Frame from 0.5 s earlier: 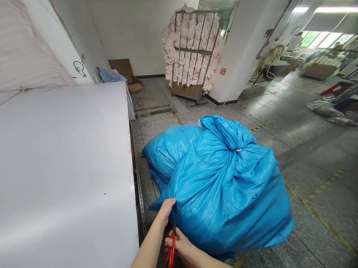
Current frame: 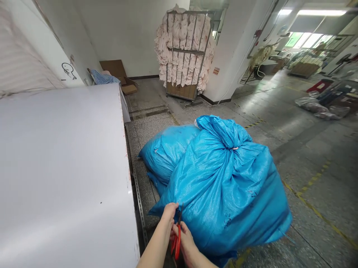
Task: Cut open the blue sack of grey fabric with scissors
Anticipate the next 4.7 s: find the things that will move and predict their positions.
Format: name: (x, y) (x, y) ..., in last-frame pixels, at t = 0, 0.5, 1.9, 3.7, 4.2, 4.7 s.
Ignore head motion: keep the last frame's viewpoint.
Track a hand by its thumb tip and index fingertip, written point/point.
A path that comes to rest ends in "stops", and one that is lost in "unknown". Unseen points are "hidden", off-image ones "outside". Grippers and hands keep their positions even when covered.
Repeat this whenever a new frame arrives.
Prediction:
red-handled scissors: (178, 229) (182, 224) hidden (212, 165) (220, 163) (221, 168)
knotted blue woven sack: (224, 188) (224, 189) (223, 187) (224, 180) (228, 175) (231, 171)
left hand: (178, 203)/(175, 208) (177, 204)/(177, 207) (174, 194)/(173, 193) (165, 194)/(164, 193) unknown

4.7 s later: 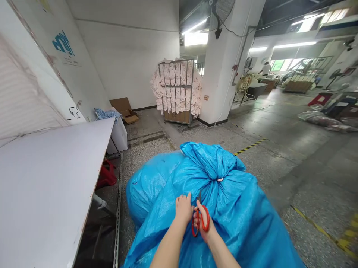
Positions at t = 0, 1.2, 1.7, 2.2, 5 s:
knotted blue woven sack: (213, 214) (212, 209) (213, 207) (214, 206) (212, 204)
left hand: (190, 206)/(193, 198) (186, 196)/(187, 199) (185, 198)/(187, 199) (188, 203)/(189, 203) (172, 187)/(173, 190)

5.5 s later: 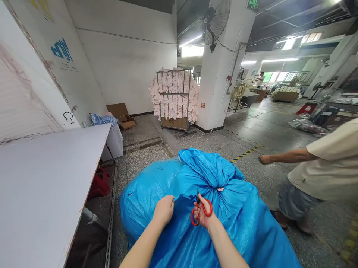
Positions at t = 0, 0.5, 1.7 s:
red-handled scissors: (199, 205) hidden (221, 234)
knotted blue woven sack: (214, 216) (213, 216) (211, 234)
left hand: (172, 200)/(173, 203) (170, 198)/(171, 201) (166, 202)/(167, 199)

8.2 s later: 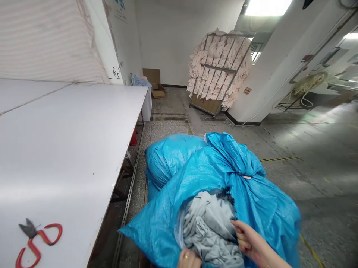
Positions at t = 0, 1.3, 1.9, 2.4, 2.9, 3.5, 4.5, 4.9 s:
red-handled scissors: (35, 238) hidden hidden outside outside outside (260, 233) (263, 237)
knotted blue woven sack: (218, 205) (220, 198) (210, 213) (210, 213) (210, 213) (226, 214) (250, 224) (252, 223)
right hand: (231, 220)/(242, 233) (199, 229)/(199, 221) (155, 257)/(152, 237) outside outside outside/(292, 260) (264, 231)/(245, 223) unknown

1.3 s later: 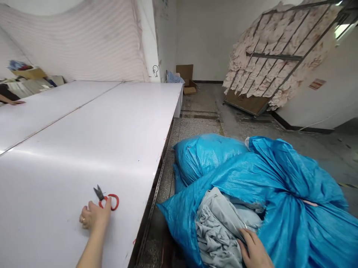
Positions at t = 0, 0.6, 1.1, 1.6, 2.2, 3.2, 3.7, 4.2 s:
knotted blue woven sack: (263, 212) (246, 224) (246, 224) (246, 224) (269, 233) (310, 258) (313, 257) (309, 248)
right hand: (237, 238)/(235, 230) (191, 248)/(188, 228) outside outside outside outside/(309, 255) unknown

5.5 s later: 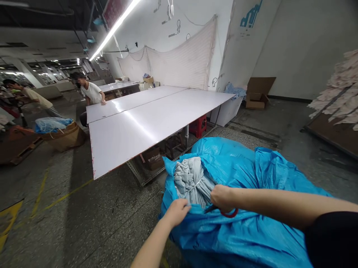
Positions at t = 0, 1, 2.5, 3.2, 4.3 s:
red-handled scissors: (218, 208) (213, 209) (210, 222) (208, 213) (208, 229)
knotted blue woven sack: (238, 223) (235, 225) (240, 226) (237, 230) (237, 237)
left hand: (190, 206)/(187, 211) (183, 204)/(182, 210) (184, 240)/(189, 216) (191, 234)/(189, 232) (193, 241)/(192, 240)
right hand: (223, 207)/(219, 206) (217, 210)/(213, 206) (217, 227)/(211, 219) (211, 217)/(207, 210) (215, 236)/(212, 225)

